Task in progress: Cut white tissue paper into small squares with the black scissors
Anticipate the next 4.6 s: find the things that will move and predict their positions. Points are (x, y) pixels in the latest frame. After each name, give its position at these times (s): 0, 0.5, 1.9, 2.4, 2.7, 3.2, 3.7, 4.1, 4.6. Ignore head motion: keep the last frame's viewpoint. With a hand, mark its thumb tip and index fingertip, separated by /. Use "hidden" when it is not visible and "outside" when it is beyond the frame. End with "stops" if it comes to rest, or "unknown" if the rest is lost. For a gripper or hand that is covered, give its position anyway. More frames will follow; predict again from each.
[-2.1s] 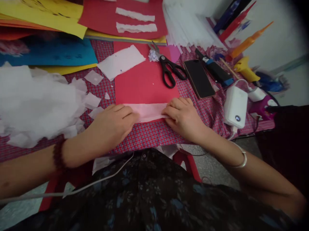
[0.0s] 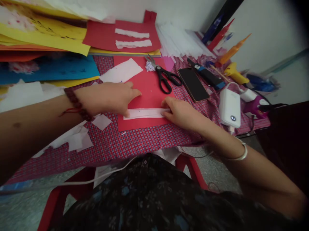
black scissors: (161, 71) (161, 71) (158, 73) (168, 66) (129, 73) (129, 83) (126, 82) (125, 80) (122, 79)
white tissue strip: (146, 114) (143, 111) (99, 53) (95, 63) (75, 49) (91, 63) (94, 63) (94, 61) (100, 66)
left hand: (127, 112)/(136, 99) (129, 114)/(143, 103) (103, 55)/(99, 63) (83, 48)/(78, 46) (59, 43)/(52, 34) (69, 52)/(70, 42) (87, 58)/(85, 53) (86, 55)/(78, 58) (96, 59)/(97, 63)
right hand: (164, 112)/(162, 110) (167, 105)/(161, 107) (162, 83)/(165, 75) (160, 76)/(162, 60) (158, 88)/(127, 84) (152, 94)/(128, 93) (150, 91)/(124, 94) (144, 88)/(126, 95) (146, 85)/(125, 100)

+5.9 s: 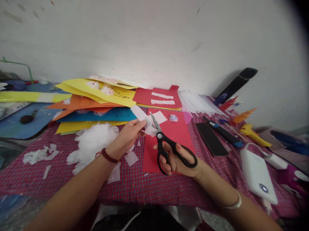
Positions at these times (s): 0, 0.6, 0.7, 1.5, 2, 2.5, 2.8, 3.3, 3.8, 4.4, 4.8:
black scissors: (161, 137) (167, 137) (168, 139) (163, 139) (164, 139) (162, 142) (163, 140) (159, 141) (160, 138) (165, 134) (172, 137)
white tissue strip: (144, 119) (151, 123) (150, 126) (145, 127) (148, 128) (148, 130) (148, 129) (147, 131) (150, 135) (150, 131) (140, 97)
left hand: (150, 120)/(146, 127) (155, 133)/(156, 125) (147, 125)/(153, 116) (141, 113)/(144, 116) (143, 118)/(145, 117) (142, 118)/(140, 117) (142, 117)/(135, 117) (144, 118)/(139, 120) (152, 128)/(150, 126) (148, 127)/(145, 125) (142, 97)/(135, 92)
right hand: (176, 143)/(157, 148) (185, 145)/(163, 150) (187, 146)/(164, 154) (180, 149)/(157, 149) (179, 150)/(158, 150) (175, 152)/(165, 157) (174, 149)/(167, 161) (177, 149)/(160, 152) (176, 148)/(161, 150) (180, 146)/(162, 143) (173, 147)/(168, 137)

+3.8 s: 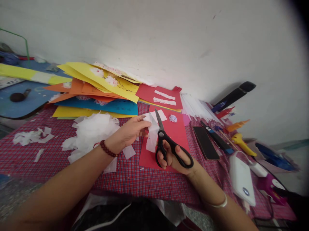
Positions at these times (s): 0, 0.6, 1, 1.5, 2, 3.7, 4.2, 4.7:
black scissors: (162, 135) (168, 131) (170, 135) (155, 140) (155, 140) (181, 124) stops
white tissue strip: (152, 130) (152, 127) (144, 92) (159, 92) (168, 95) (166, 96) stops
white tissue strip: (161, 116) (161, 116) (161, 116) (161, 116) (161, 116) (165, 153) (164, 153) (160, 152)
left hand: (155, 125)/(153, 122) (150, 123)/(148, 120) (150, 92)/(145, 86) (164, 93)/(165, 92) (169, 96)/(170, 92) (167, 163)/(167, 164) (158, 161)/(158, 163) (153, 154)/(153, 154)
right hand: (177, 146)/(160, 147) (181, 144)/(162, 140) (171, 145)/(167, 135) (165, 150)/(161, 137) (165, 149)/(160, 137) unknown

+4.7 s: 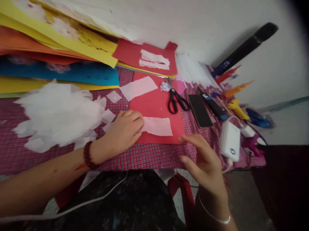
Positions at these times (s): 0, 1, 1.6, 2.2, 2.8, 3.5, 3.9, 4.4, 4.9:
white tissue strip: (151, 126) (151, 124) (151, 123) (149, 123) (150, 119) (146, 111) (146, 116) (132, 88) (122, 84)
left hand: (142, 129)/(142, 128) (137, 123)/(131, 130) (139, 121)/(130, 127) (133, 119)/(141, 110) (130, 121)/(142, 111) (154, 112)/(153, 114) (153, 118)/(146, 118) (141, 92)/(137, 92) (123, 79)/(118, 79)
right hand: (178, 154)/(179, 136) (168, 120)/(172, 126) (167, 120)/(172, 125) (168, 122)/(166, 118) (167, 120)/(170, 118) (160, 101)/(152, 91) (152, 99)/(153, 101) (176, 101)/(179, 92) (176, 103)/(181, 93)

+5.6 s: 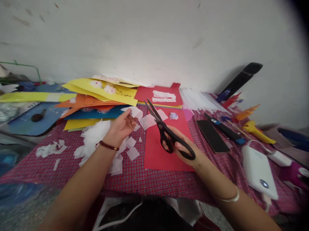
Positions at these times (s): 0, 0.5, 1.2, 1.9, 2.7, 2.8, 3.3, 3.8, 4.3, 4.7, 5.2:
black scissors: (162, 126) (155, 136) (156, 132) (155, 131) (157, 130) (157, 130) (156, 131) (160, 127) (161, 131) stops
white tissue strip: (134, 112) (128, 108) (133, 111) (133, 111) (141, 115) (142, 116) (140, 115) (147, 117) (143, 119) (142, 118) (145, 122)
left hand: (133, 109)/(131, 110) (124, 104)/(124, 106) (138, 107)/(138, 110) (138, 108)/(137, 112) (146, 114)/(142, 119) (147, 114)/(143, 119) (146, 115)/(145, 122) (154, 122)/(152, 129) (127, 110)/(148, 109) (136, 107)/(141, 111) (144, 112)/(143, 117)
right hand: (174, 145)/(161, 127) (163, 156)/(152, 141) (166, 144)/(156, 139) (162, 142)/(158, 143) (169, 138)/(157, 139) (168, 138)/(157, 139) (168, 139)/(157, 142) (174, 135)/(157, 136) (177, 139)/(156, 140) (175, 138)/(155, 138) (174, 139)/(154, 139)

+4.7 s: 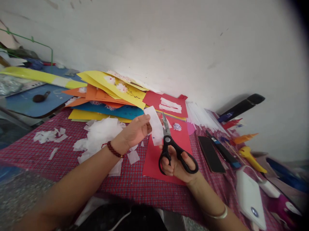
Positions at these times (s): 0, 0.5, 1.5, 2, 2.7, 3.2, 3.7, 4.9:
black scissors: (168, 140) (166, 140) (167, 138) (171, 135) (207, 128) (201, 132) (195, 148) (199, 155)
white tissue strip: (155, 125) (155, 128) (156, 134) (154, 130) (173, 102) (173, 105) stops
white tissue strip: (166, 124) (166, 124) (166, 124) (166, 124) (166, 124) (172, 127) (165, 129) (175, 177)
left hand: (152, 113)/(154, 117) (156, 119)/(154, 124) (161, 127)/(156, 133) (157, 125)/(155, 127) (173, 100)/(174, 99) (165, 128)/(162, 127) (158, 127)/(156, 128) (155, 173)/(152, 172)
right hand: (183, 152)/(160, 147) (181, 152)/(159, 147) (182, 150)/(160, 145) (185, 149)/(164, 141) (209, 133)/(194, 132) (195, 130)/(191, 131) (191, 158)/(194, 147) (176, 175)/(171, 175)

